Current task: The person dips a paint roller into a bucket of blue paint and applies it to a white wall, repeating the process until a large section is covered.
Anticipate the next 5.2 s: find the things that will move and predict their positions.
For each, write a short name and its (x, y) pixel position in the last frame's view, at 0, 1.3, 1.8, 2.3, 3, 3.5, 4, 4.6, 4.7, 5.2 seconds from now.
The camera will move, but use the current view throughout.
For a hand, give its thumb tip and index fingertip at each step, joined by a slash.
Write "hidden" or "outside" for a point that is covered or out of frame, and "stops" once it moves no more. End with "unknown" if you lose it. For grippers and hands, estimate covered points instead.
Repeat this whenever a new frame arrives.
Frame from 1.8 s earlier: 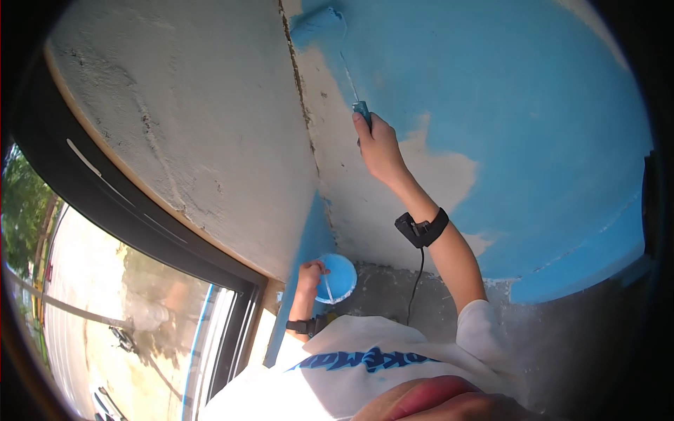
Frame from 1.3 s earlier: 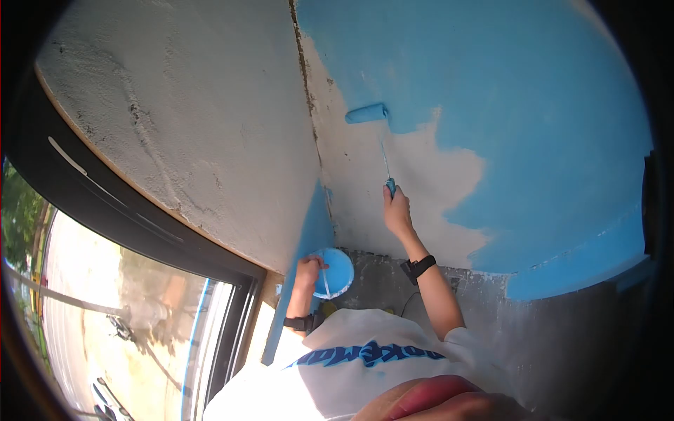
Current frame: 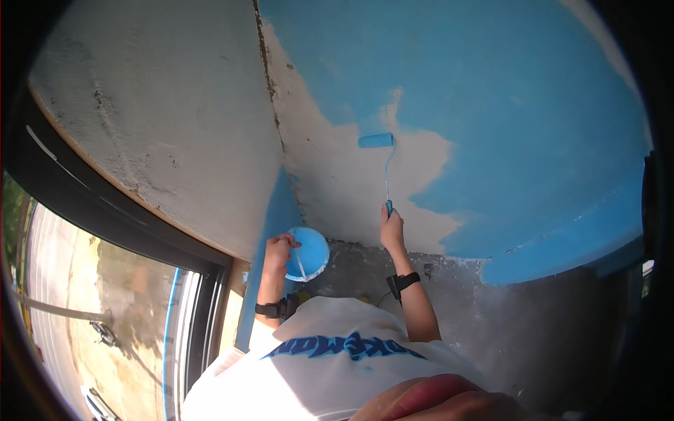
small paint roller with blue handle: (386, 167) (446, 171) (493, 101) (477, 114) (405, 142) (413, 161) (463, 122) (463, 143) (482, 113) (429, 156)
left hand: (288, 240)/(295, 242) (287, 227)/(294, 225) (292, 227)/(297, 229) (300, 231)/(300, 225) (302, 235)/(301, 225) (299, 240)/(298, 232) (297, 242)/(297, 234) (297, 238)/(296, 232) stops
right hand: (387, 205)/(387, 216) (436, 203)/(428, 219) (483, 144)/(469, 161) (468, 161)/(455, 178) (392, 181)/(388, 197) (405, 203)/(400, 220) (444, 162)/(437, 179) (451, 186)/(443, 205) (470, 159)/(461, 179) (415, 190)/(408, 208)

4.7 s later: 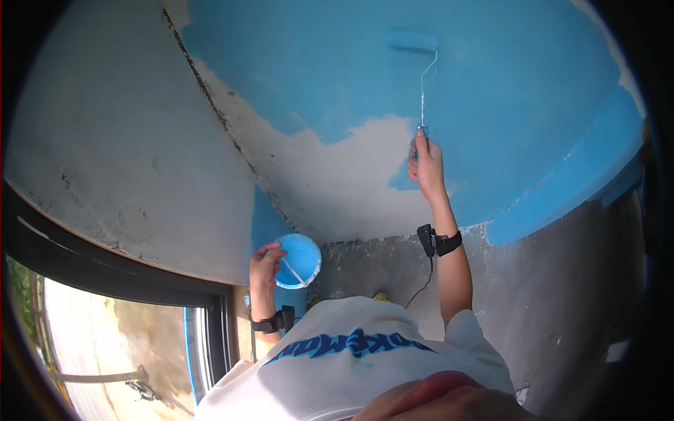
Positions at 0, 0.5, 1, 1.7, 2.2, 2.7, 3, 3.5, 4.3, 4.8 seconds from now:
small paint roller with blue handle: (422, 81) (388, 136) (384, 167) (352, 143) (345, 164) (302, 68) (327, 151) (304, 123) (311, 155) (251, 74)
small bucket of blue paint: (294, 261) (295, 259) (298, 257) (293, 262) (281, 264) (281, 264) (277, 263) (281, 264) stops
left hand: (282, 251)/(281, 245) (285, 249)/(284, 243) (281, 240)/(287, 241) (275, 243)/(283, 248) (262, 245)/(269, 247) (261, 244)/(268, 246) (259, 246)/(270, 253) (265, 246)/(274, 250) stops
right hand: (423, 130)/(419, 153) (383, 174)/(381, 192) (384, 204)/(383, 221) (351, 183)/(352, 197) (346, 207)/(347, 223) (306, 122)/(308, 138) (328, 191)/(330, 202) (312, 176)/(313, 189) (318, 195)/(322, 206) (260, 121)/(268, 138)

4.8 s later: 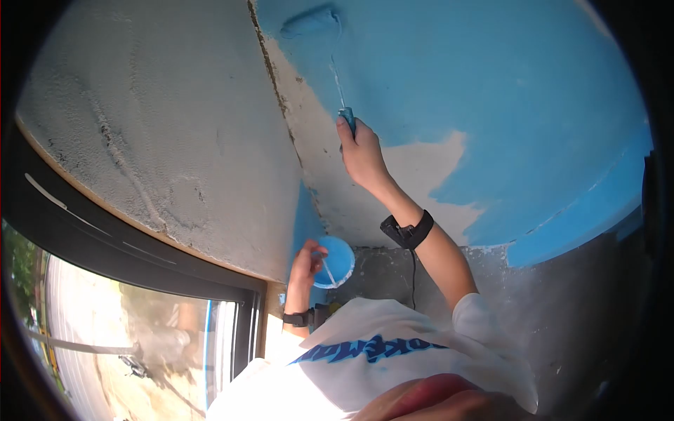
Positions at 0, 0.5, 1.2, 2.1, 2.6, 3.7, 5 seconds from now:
small paint roller with blue handle: (333, 63) (347, 130) (406, 153) (429, 186) (479, 137) (502, 101) (527, 101)
small bucket of blue paint: (329, 262) (331, 261) (339, 266) (344, 265) stops
right hand: (338, 113)/(341, 132) (358, 173)/(364, 180) (422, 198)/(425, 209) (430, 221)/(430, 236) (469, 177)/(473, 195) (486, 151)/(493, 169) (504, 142)/(508, 154)

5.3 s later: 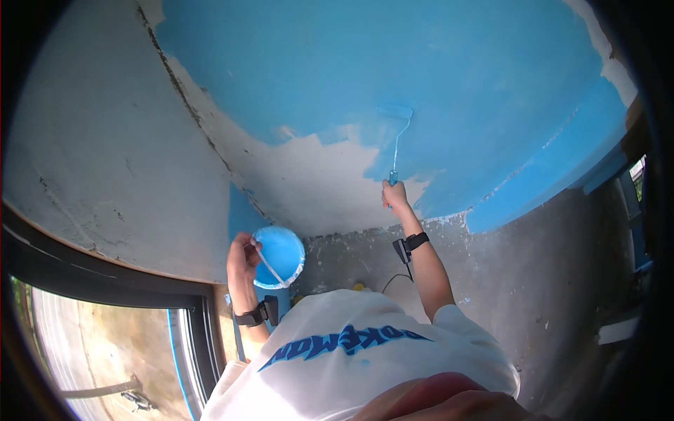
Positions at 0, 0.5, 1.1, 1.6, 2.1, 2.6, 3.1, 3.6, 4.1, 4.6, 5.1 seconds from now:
small paint roller with blue handle: (397, 141) (431, 93) (419, 140) (309, 251) (293, 259) (295, 247) (295, 255) (295, 250) (295, 255) (305, 258) (310, 251)
left hand: (249, 234)/(251, 242) (249, 236)/(252, 244) (244, 237)/(251, 247) (250, 235)/(256, 245) (255, 236)/(262, 245) (267, 229)/(274, 241) (259, 231)/(264, 242) (271, 232)/(275, 245) (253, 231)/(257, 241) (257, 235)/(261, 245) (250, 232)/(253, 243)
right hand: (386, 181)/(388, 190) (409, 140)/(414, 150) (404, 190)/(409, 202) (345, 282)/(360, 286) (324, 268)/(343, 265) (318, 257)/(332, 254) (324, 261)/(345, 263) (317, 262)/(330, 262) (319, 272)/(338, 276) (342, 290)/(351, 288) (337, 283)/(344, 285)

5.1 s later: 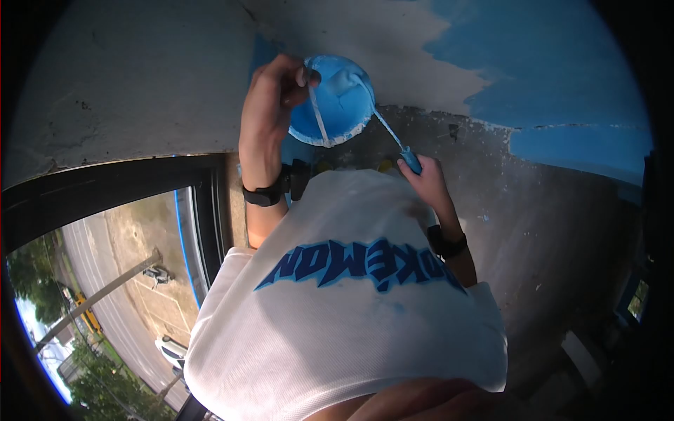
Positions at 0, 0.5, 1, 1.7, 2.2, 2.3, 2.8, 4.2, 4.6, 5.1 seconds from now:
small paint roller with blue handle: (374, 109) (375, 110) (374, 111) (382, 103) (370, 112) (377, 106) (372, 111) (380, 102) (382, 96) (375, 99)

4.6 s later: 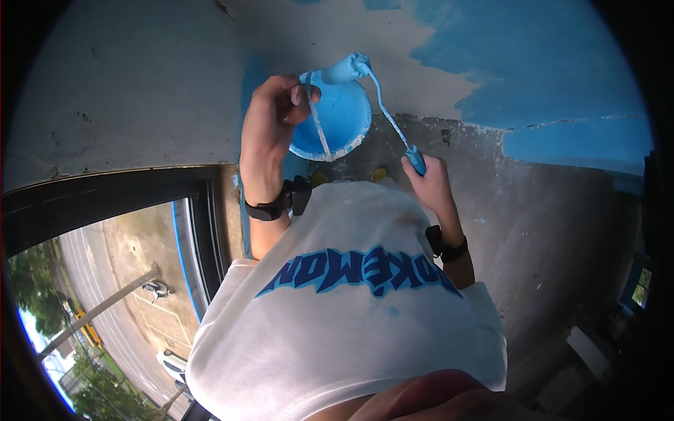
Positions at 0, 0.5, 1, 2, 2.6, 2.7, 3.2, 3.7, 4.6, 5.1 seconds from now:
small paint roller with blue handle: (380, 104) (373, 108) (364, 120) (369, 116) (360, 122) (362, 118) (368, 121) (358, 123) outside outside
small bucket of blue paint: (325, 115) (324, 117) (324, 114) (325, 113) (324, 107) (324, 105) (319, 104) (313, 108) (288, 124) (279, 139)
left hand: (294, 81)/(294, 100) (291, 81)/(290, 102) (290, 80)/(290, 101) (292, 83)/(294, 101) (293, 78)/(296, 96) (295, 77)/(298, 94) (291, 76)/(296, 95) (288, 78)/(290, 100) (268, 100)/(273, 115) (265, 110)/(270, 127)
right hand: (407, 159)/(415, 170) (400, 162)/(412, 173) (395, 164)/(405, 173) (395, 165)/(404, 171) (396, 168)/(404, 172) (397, 170)/(403, 174) (397, 172)/(404, 180) (395, 170)/(403, 175) outside outside

